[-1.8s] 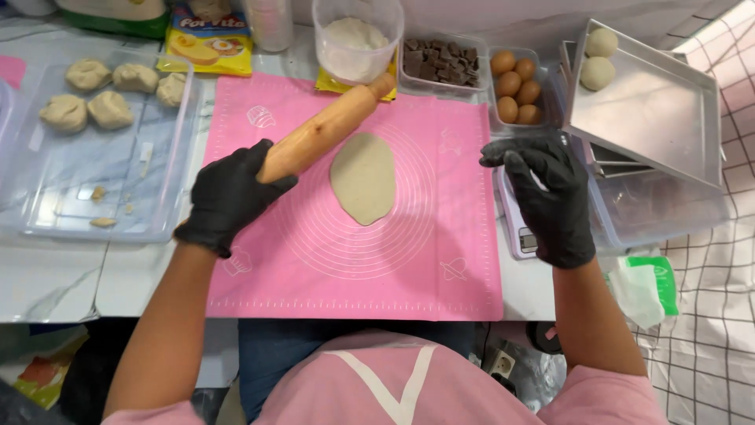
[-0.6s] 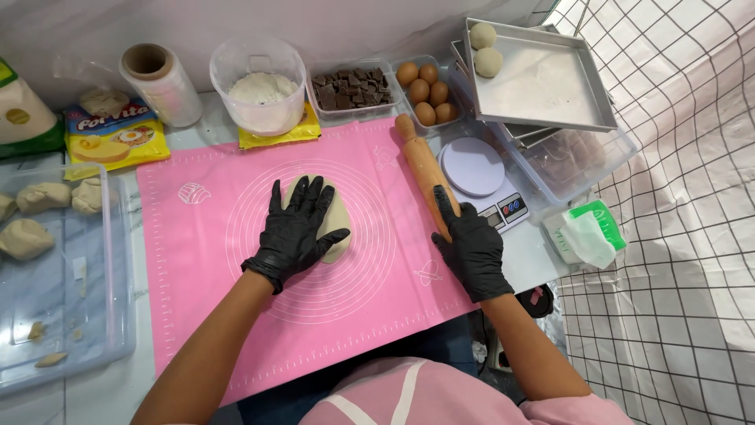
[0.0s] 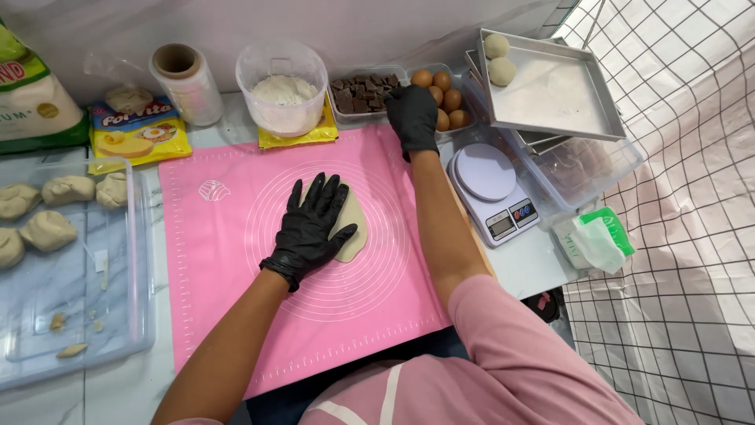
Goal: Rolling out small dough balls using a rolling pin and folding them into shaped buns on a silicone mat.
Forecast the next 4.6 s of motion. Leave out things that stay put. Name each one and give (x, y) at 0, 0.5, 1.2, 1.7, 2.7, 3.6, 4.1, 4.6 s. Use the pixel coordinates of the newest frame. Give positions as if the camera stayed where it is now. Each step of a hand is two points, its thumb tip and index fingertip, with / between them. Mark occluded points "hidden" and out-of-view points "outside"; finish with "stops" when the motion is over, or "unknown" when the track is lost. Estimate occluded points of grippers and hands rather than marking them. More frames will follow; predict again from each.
piece of pale dough: (342, 221) (342, 221) (342, 221) (342, 221) (342, 223) (358, 231) (340, 230) (343, 234)
left hand: (353, 228)/(347, 189) (350, 225)/(341, 184) (309, 203)/(316, 174) (308, 201)/(317, 173) (331, 183)/(324, 175) (367, 254)/(354, 229) (355, 196)/(348, 189) (362, 201)/(358, 195)
right hand: (381, 98)/(390, 93) (366, 102)/(376, 90) (335, 219)/(330, 207) (326, 218)/(324, 201) (371, 156)/(357, 163) (372, 156)/(355, 161) (377, 148)/(359, 154) (376, 148)/(359, 151)

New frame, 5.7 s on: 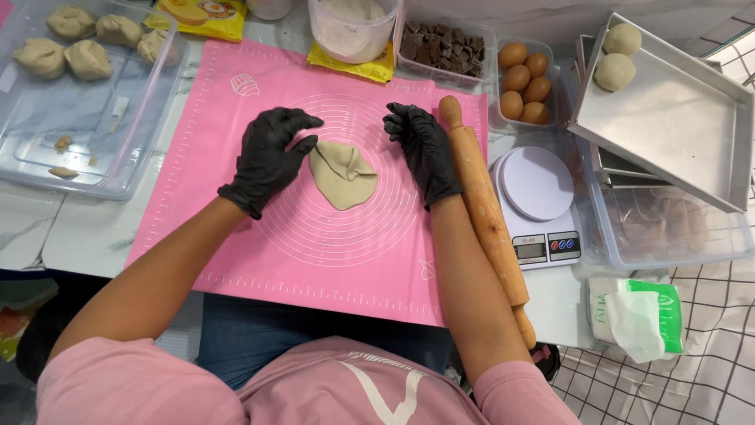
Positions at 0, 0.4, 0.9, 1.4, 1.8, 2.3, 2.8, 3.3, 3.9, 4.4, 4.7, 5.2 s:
piece of pale dough: (343, 174) (342, 175) (353, 182) (352, 176) (352, 177) (347, 175) (354, 178) (351, 176) (350, 174) (356, 177) (354, 174) (360, 172)
left hand: (317, 142)/(321, 128) (318, 144)/(313, 138) (353, 169)/(346, 148) (352, 212)/(352, 167) (349, 194)/(351, 163) (319, 173)/(312, 167) (349, 165)/(342, 160) (351, 176)/(340, 142) (326, 197)/(340, 184) (348, 169)/(352, 167) (354, 173)/(343, 140) (347, 188)/(349, 194)
right hand: (410, 111)/(395, 107) (409, 110)/(394, 107) (408, 112)/(393, 108) (408, 112)/(391, 109) (407, 111)/(392, 109) (399, 112)/(387, 111) (400, 112)/(389, 111) (399, 113)/(388, 111) (399, 112)/(381, 111) stops

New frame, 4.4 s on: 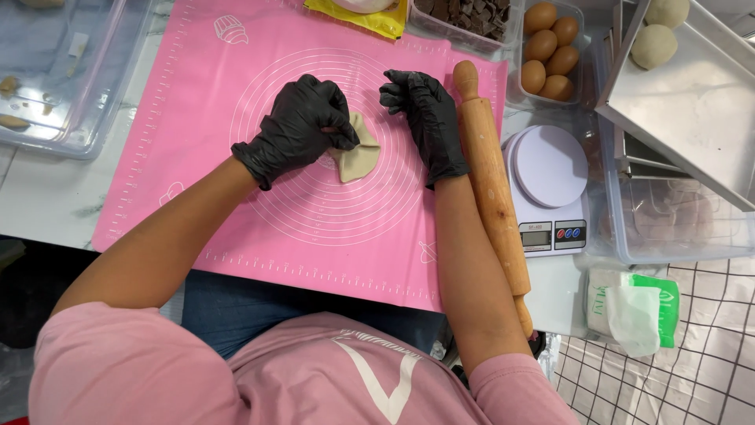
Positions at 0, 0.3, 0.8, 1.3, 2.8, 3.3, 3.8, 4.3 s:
piece of pale dough: (357, 149) (355, 145) (363, 145) (361, 146) (349, 134) stops
left hand: (350, 139)/(354, 138) (355, 144)/(345, 105) (349, 162)/(351, 170) (385, 155)/(362, 127) (345, 124)/(328, 101) (372, 144)/(378, 123) (347, 120)/(338, 119) (361, 131)/(343, 103)

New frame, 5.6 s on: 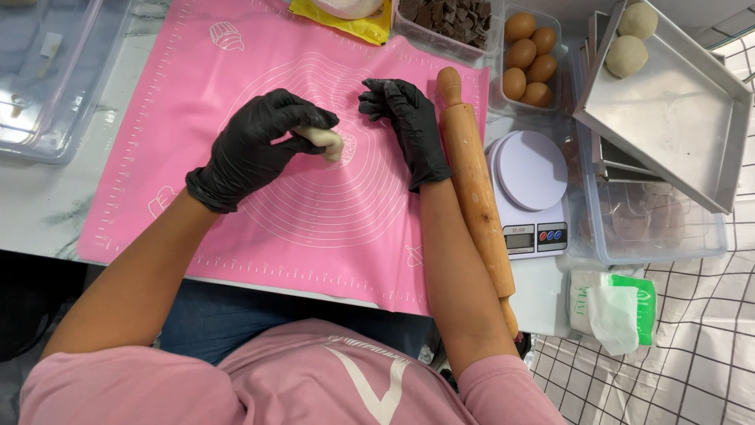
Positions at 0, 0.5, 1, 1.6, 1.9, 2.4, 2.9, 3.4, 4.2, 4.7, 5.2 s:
piece of pale dough: (322, 141) (334, 138) (332, 167) (327, 165) (327, 165) (326, 166) (330, 147) (322, 152) stops
left hand: (332, 143)/(331, 124) (350, 138)/(342, 118) (346, 189)/(333, 171) (194, 26)/(171, 12) (171, 18)/(153, 7) (244, 48)/outside (281, 72)/(276, 28) (285, 78)/(282, 35) stops
right hand: (387, 86)/(377, 81) (388, 87)/(368, 86) (386, 88)/(367, 86) (426, 81)/(406, 72) (418, 82)/(399, 76) (315, 182)/(304, 128) (301, 168)/(300, 119) (308, 189)/(298, 114) (304, 177)/(319, 92) (297, 156)/(292, 106) (284, 172)/(284, 117)

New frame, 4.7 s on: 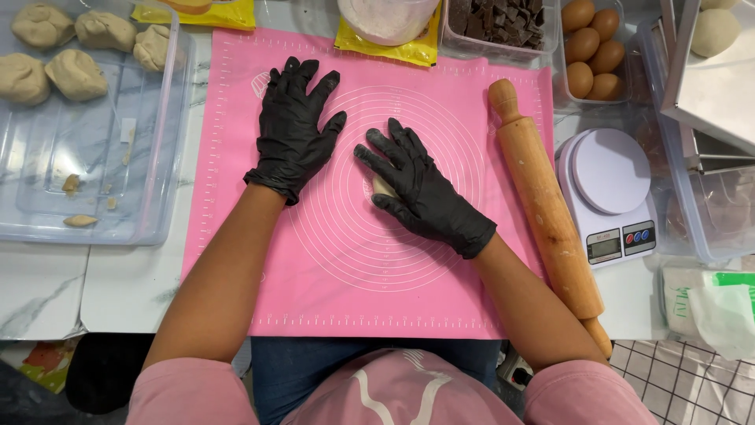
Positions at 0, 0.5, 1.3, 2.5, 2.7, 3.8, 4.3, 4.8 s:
right hand: (372, 199)/(361, 150) (363, 218)/(354, 163) (355, 205)/(361, 190) (402, 185)/(388, 146) (386, 215)/(367, 167) (375, 196)/(359, 184) (375, 192)/(351, 171) (375, 197)/(346, 174)

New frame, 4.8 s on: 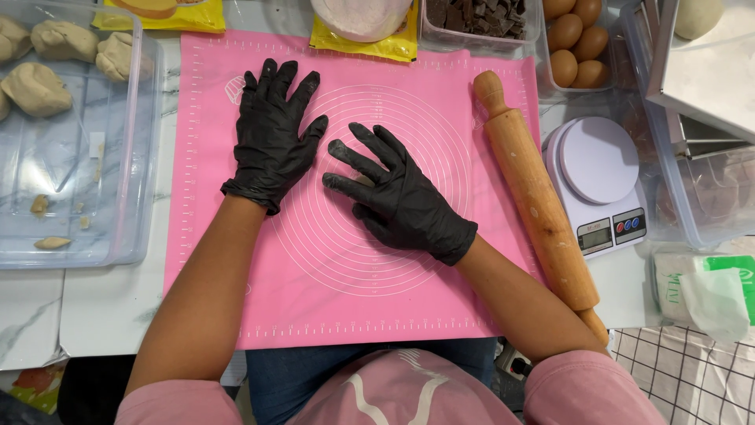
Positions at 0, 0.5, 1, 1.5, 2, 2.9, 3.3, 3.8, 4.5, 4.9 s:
right hand: (358, 200)/(325, 179) (381, 178)/(355, 163) (370, 196)/(333, 179) (348, 202)/(330, 165) (355, 193)/(330, 167) (352, 219)/(335, 188) (360, 201)/(341, 196) (356, 196)/(344, 196) (349, 210)/(339, 169) (362, 202)/(345, 161)

